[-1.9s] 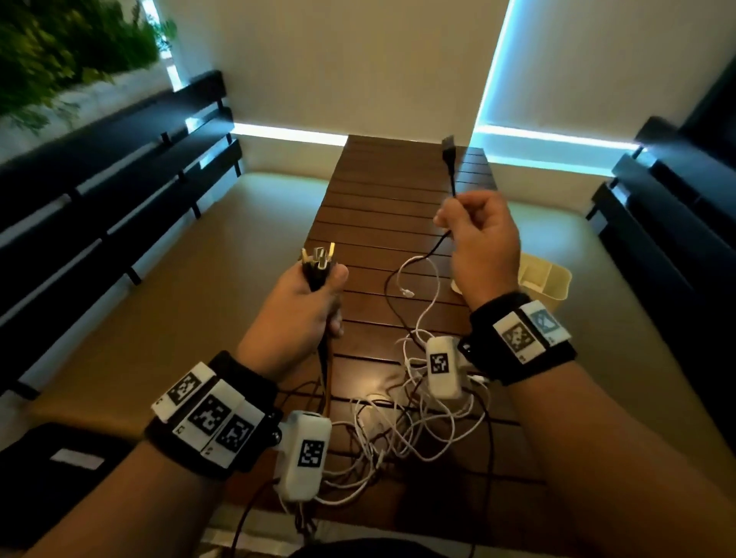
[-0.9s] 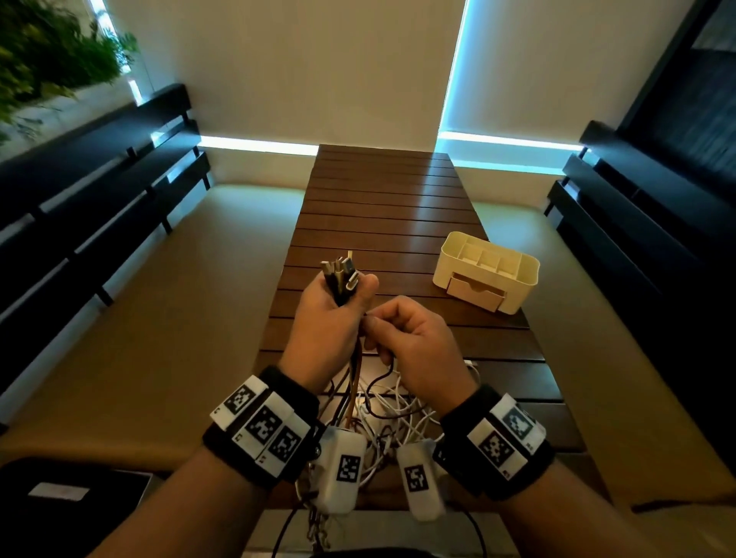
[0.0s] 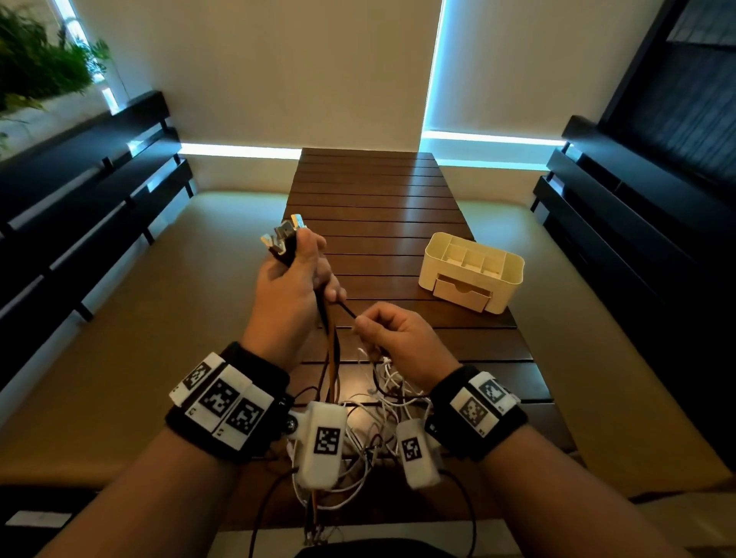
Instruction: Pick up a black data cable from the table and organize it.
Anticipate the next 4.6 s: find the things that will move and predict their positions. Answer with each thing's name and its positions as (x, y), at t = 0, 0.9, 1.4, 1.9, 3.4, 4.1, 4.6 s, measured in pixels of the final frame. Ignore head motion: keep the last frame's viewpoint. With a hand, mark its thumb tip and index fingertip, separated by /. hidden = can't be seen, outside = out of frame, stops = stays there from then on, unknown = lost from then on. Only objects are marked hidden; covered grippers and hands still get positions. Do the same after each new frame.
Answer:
bundle of cables with plugs: (285, 245) (238, 226) (250, 236) (322, 300) (307, 310) (256, 246) (238, 253)
black data cable: (348, 311) (339, 382) (330, 315) (354, 305) (363, 296) (355, 269) (344, 276)
left hand: (305, 227)/(325, 245) (259, 207)/(281, 229) (278, 221)/(297, 239) (350, 305)/(338, 322) (325, 313)/(318, 329) (289, 245)/(290, 269) (272, 249)/(281, 266)
right hand: (357, 321)/(356, 332) (392, 350)/(379, 320) (344, 325)/(343, 334) (353, 307)/(358, 308) (390, 294)/(386, 303) (401, 278)/(389, 296) (373, 294)/(363, 307)

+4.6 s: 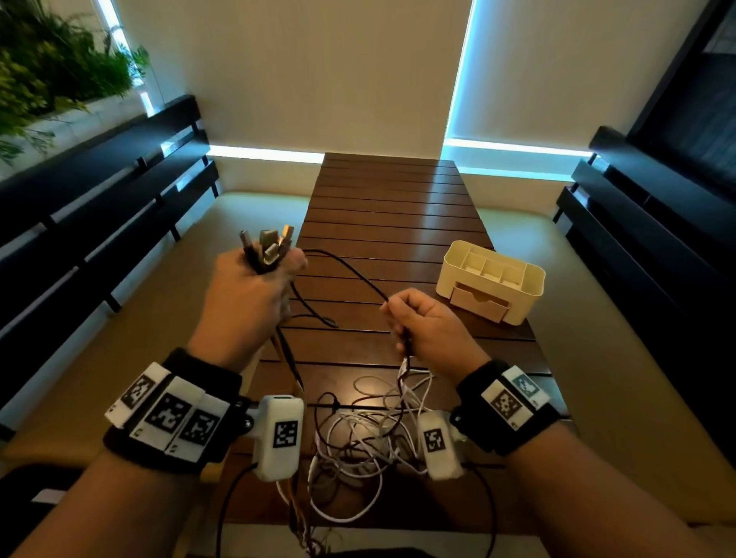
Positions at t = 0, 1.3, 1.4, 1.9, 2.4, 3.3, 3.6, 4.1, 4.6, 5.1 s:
bundle of cables with plugs: (267, 253) (297, 282) (306, 273) (345, 282) (288, 279) (344, 267) (276, 230) (319, 275) (347, 318) (301, 319)
black data cable: (366, 280) (364, 276) (365, 269) (368, 276) (380, 249) (374, 267) (369, 243) (372, 256) (384, 314) (359, 415)
left hand: (299, 250)/(307, 267) (311, 290)/(310, 300) (312, 282)/(319, 283) (348, 297)/(355, 297) (311, 286)/(305, 301) (356, 275)/(355, 286) (308, 227)/(309, 243) (340, 280)/(344, 276) (361, 328)/(350, 343) (324, 326)/(329, 333)
right hand: (393, 299)/(382, 311) (400, 279)/(394, 285) (390, 282)/(385, 288) (364, 273)/(361, 275) (408, 244)/(402, 253) (378, 268)/(374, 275) (401, 283)/(392, 299) (394, 263)/(389, 267) (396, 319)/(387, 324) (387, 420)/(390, 446)

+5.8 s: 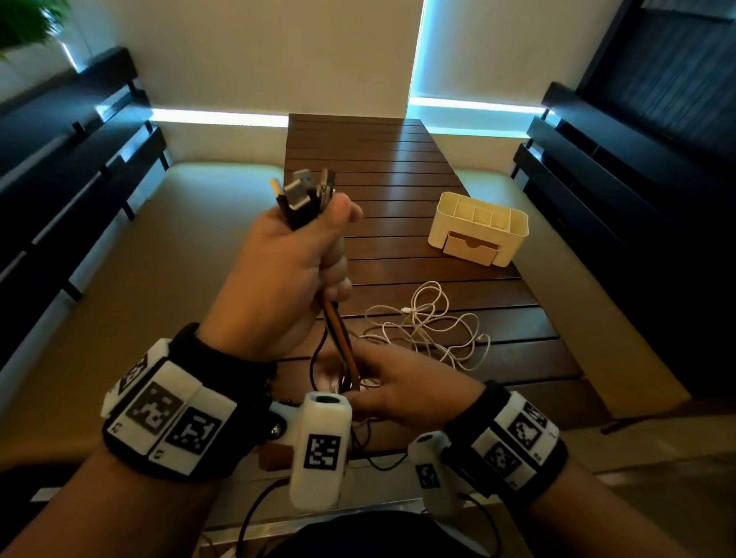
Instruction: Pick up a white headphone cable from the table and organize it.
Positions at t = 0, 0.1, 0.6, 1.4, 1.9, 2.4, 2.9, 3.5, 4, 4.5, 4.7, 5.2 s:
bundle of cables with plugs: (302, 205) (287, 198) (267, 226) (261, 238) (258, 234) (243, 237) (274, 234) (259, 235) (232, 237) (255, 235) (275, 236) (290, 239)
black data cable: (316, 359) (332, 366) (327, 367) (305, 355) (307, 355) (320, 385) (336, 390) (338, 390) (342, 382) (314, 376) (337, 362) (346, 359)
tangled white headphone cables: (423, 328) (423, 328) (423, 328) (398, 335) (404, 330) (454, 310) stops
left hand: (343, 202)/(357, 218) (329, 195)/(343, 212) (301, 222)/(315, 237) (294, 235)/(303, 249) (292, 231)/(303, 244) (278, 235)/(289, 248) (306, 231)/(316, 245) (294, 230)/(305, 243) (268, 234)/(282, 246) (293, 230)/(304, 245) (310, 228)/(320, 245) (321, 231)/(327, 249)
right hand: (329, 403)/(316, 361) (327, 405)/(325, 403) (374, 379)/(377, 385) (416, 339)/(416, 343) (366, 407)/(357, 396) (413, 354)/(412, 328) (390, 378)/(401, 382) (389, 397)/(390, 391) (417, 369)/(411, 337) (388, 358)/(383, 353) (350, 371)/(327, 380) (391, 336)/(388, 342)

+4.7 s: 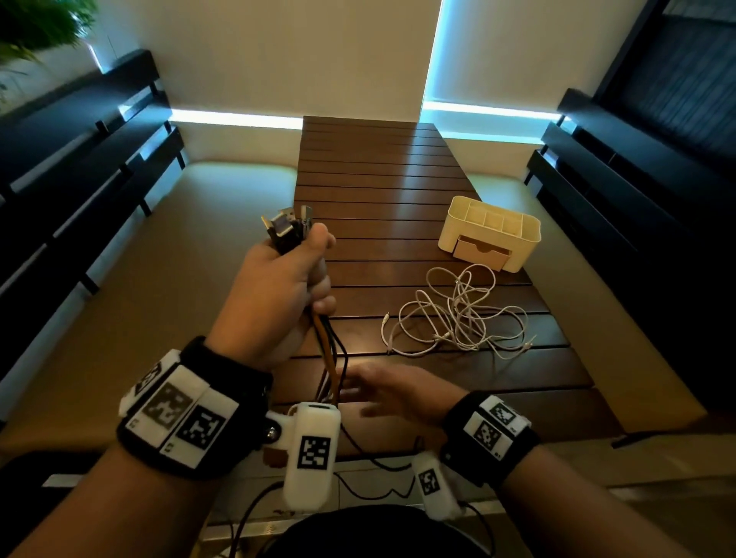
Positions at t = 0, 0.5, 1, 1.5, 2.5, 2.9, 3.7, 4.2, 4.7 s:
bundle of cables with plugs: (287, 232) (301, 236) (320, 235) (334, 239) (353, 236) (380, 236) (366, 232) (395, 248) (409, 257)
black data cable: (344, 359) (353, 356) (374, 346) (391, 345) (406, 343) (419, 341) (408, 334) (420, 338) (419, 353)
tangled white headphone cables: (458, 315) (458, 315) (458, 315) (459, 310) (502, 300) (517, 297) (509, 293) (503, 295) (504, 324)
left hand: (322, 226)/(331, 242) (332, 229)/(338, 247) (349, 229)/(357, 243) (361, 231)/(369, 246) (377, 230)/(385, 244) (403, 232)/(410, 245) (392, 227)/(399, 240) (432, 242)/(424, 255) (446, 251)/(435, 267)
right hand: (357, 369)/(334, 378) (398, 337)/(395, 343) (432, 336)/(425, 327) (443, 332)/(455, 306) (530, 309)/(531, 310) (519, 343)/(529, 366) (511, 280)/(517, 269) (446, 269)/(440, 259) (432, 286)/(433, 290)

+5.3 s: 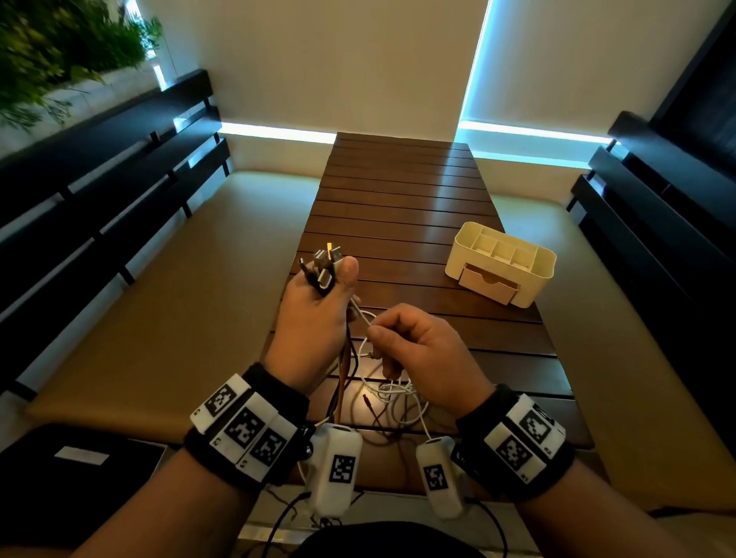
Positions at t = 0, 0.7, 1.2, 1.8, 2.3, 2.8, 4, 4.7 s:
bundle of cables with plugs: (323, 273) (364, 304) (326, 298) (369, 297) (341, 283) (373, 286) (347, 258) (375, 280)
black data cable: (352, 362) (346, 393) (318, 384) (333, 384) (324, 372) hidden (339, 352) (340, 359)
tangled white headphone cables: (389, 385) (405, 352) (405, 344) (396, 357) (397, 362) (391, 367) (392, 344) (413, 347)
left hand: (351, 257)/(355, 288) (395, 315)/(388, 328) (353, 309)/(344, 321) (401, 307)/(388, 321) (366, 288)/(352, 309) (397, 292)/(388, 298) (375, 257)/(374, 268) (398, 282)/(388, 294)
right hand: (372, 331)/(369, 335) (397, 306)/(394, 306) (425, 297)/(420, 306) (395, 301)/(393, 301) (423, 294)/(419, 303) (387, 296)/(390, 300) (406, 277)/(402, 287) (401, 273)/(395, 275)

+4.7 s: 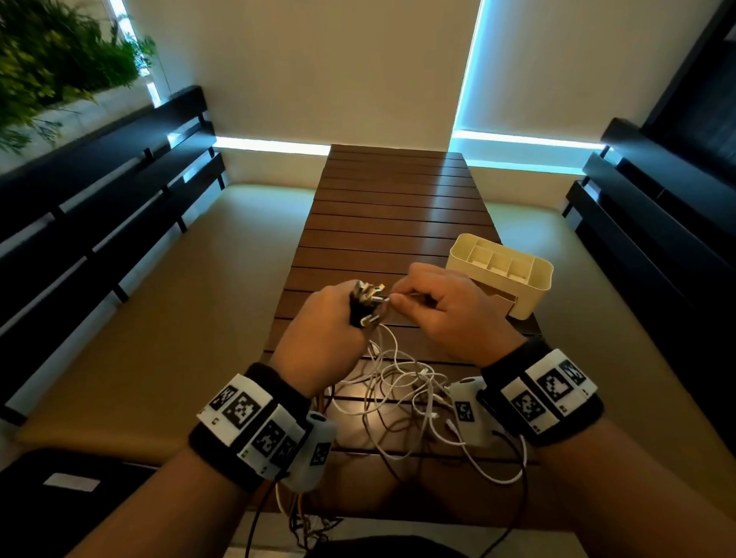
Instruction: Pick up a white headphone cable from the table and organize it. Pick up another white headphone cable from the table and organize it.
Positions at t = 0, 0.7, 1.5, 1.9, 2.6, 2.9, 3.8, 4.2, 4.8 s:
bundle of cables with plugs: (366, 305) (364, 298) (330, 278) (301, 279) (344, 298) (330, 305) (260, 263) (319, 317) (316, 311)
black data cable: (330, 390) (331, 396) (326, 391) (309, 391) (325, 404) (305, 417) (269, 393) (301, 433) (318, 430)
tangled white headphone cables: (403, 385) (401, 370) (398, 356) (397, 376) (404, 400) (385, 413) (376, 428) (328, 477) (402, 417)
left hand: (390, 307)/(379, 319) (390, 304)/(382, 316) (360, 280)/(358, 299) (333, 277)/(326, 306) (374, 312)/(357, 328) (359, 328)/(341, 343) (289, 272)/(293, 276) (345, 330)/(345, 342) (344, 319)/(350, 332)
right hand: (392, 296)/(387, 298) (386, 298)/(383, 306) (411, 292)/(409, 306) (425, 303)/(423, 320) (396, 315)/(399, 283) (382, 332)/(385, 321) (383, 479)/(390, 485) (306, 436)/(332, 350) (415, 427)/(434, 412)

